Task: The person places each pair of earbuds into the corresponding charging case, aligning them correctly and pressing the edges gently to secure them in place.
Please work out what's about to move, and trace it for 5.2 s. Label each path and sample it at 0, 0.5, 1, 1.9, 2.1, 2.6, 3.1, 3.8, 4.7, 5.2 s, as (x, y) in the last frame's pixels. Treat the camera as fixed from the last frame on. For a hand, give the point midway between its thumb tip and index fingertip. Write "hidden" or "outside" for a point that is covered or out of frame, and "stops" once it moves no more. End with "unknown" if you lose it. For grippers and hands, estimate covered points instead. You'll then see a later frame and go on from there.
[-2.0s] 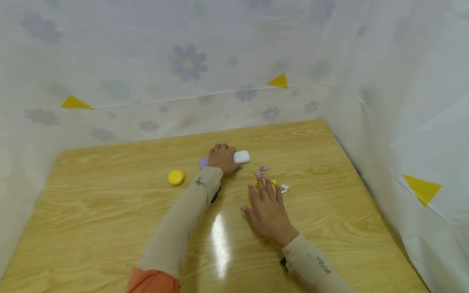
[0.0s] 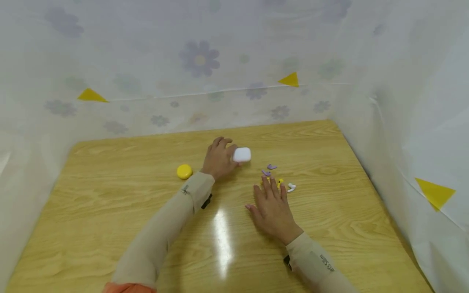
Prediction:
white earbud charging case: (242, 155) (239, 163) (233, 173) (231, 193) (231, 194) (233, 194) (233, 193) (232, 192) (232, 187) (232, 185)
left hand: (241, 156) (238, 164) (231, 174) (229, 193) (230, 195) (231, 195) (231, 193) (232, 197) (232, 191) (232, 189)
right hand: (253, 196) (254, 193) (252, 187) (241, 190) (240, 192) (240, 193) (241, 192) (241, 191) (243, 188) (243, 183)

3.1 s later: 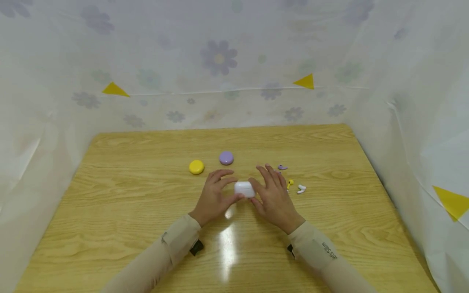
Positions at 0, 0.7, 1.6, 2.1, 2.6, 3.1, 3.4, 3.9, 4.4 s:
white earbud charging case: (245, 190) (244, 189) (244, 184) (244, 182) (245, 182) (245, 181) (245, 179) stops
right hand: (252, 189) (252, 189) (254, 185) (254, 181) (252, 181) (251, 179) (251, 177) (253, 173) (254, 172)

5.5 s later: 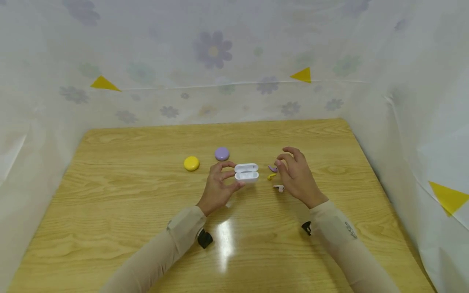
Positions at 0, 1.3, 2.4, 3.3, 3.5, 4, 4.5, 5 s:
white earbud: (279, 188) (279, 188) (279, 187) (278, 181) (278, 174) (271, 168) (254, 172) (247, 175)
right hand: (279, 163) (285, 188) (283, 189) (283, 182) (283, 175) (275, 169) (258, 173) (253, 177)

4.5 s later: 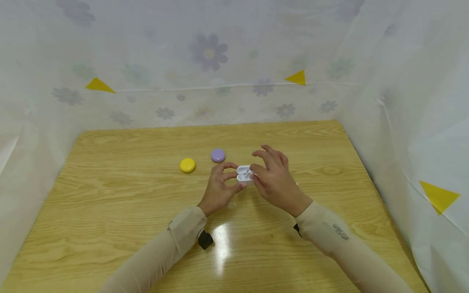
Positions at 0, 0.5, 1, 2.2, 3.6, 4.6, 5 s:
white earbud: (250, 173) (243, 176) (242, 178) (244, 177) stops
right hand: (254, 174) (249, 178) (246, 180) (257, 170) (292, 173) (299, 188) (298, 187)

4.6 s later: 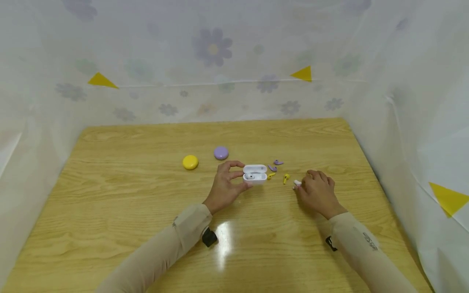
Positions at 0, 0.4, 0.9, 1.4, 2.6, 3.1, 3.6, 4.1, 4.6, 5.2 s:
white earbud: (298, 184) (298, 184) (296, 184) (296, 184) (287, 173) (282, 171) (271, 171) (265, 173) (263, 175) (261, 177)
right hand: (303, 188) (302, 186) (300, 186) (300, 185) (290, 174) (285, 172) (274, 172) (268, 175) (267, 177) (266, 178)

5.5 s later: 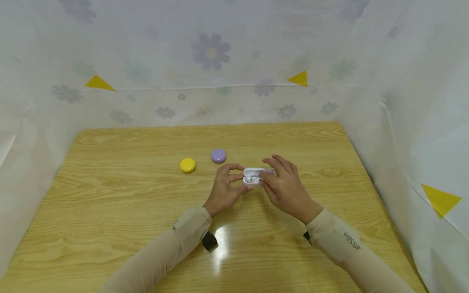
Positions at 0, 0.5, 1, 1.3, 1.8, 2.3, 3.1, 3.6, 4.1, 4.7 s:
white earbud charging case: (254, 177) (254, 178) (255, 177) (255, 177) (254, 177) (254, 176) (252, 176) (251, 176) (251, 165) (248, 152)
left hand: (252, 182) (252, 182) (252, 183) (253, 182) (253, 181) (254, 181) (253, 179) (252, 178) (247, 175) (239, 188)
right hand: (262, 181) (262, 180) (261, 177) (259, 178) (259, 177) (260, 178) (259, 178) (258, 177) (258, 166) (252, 153)

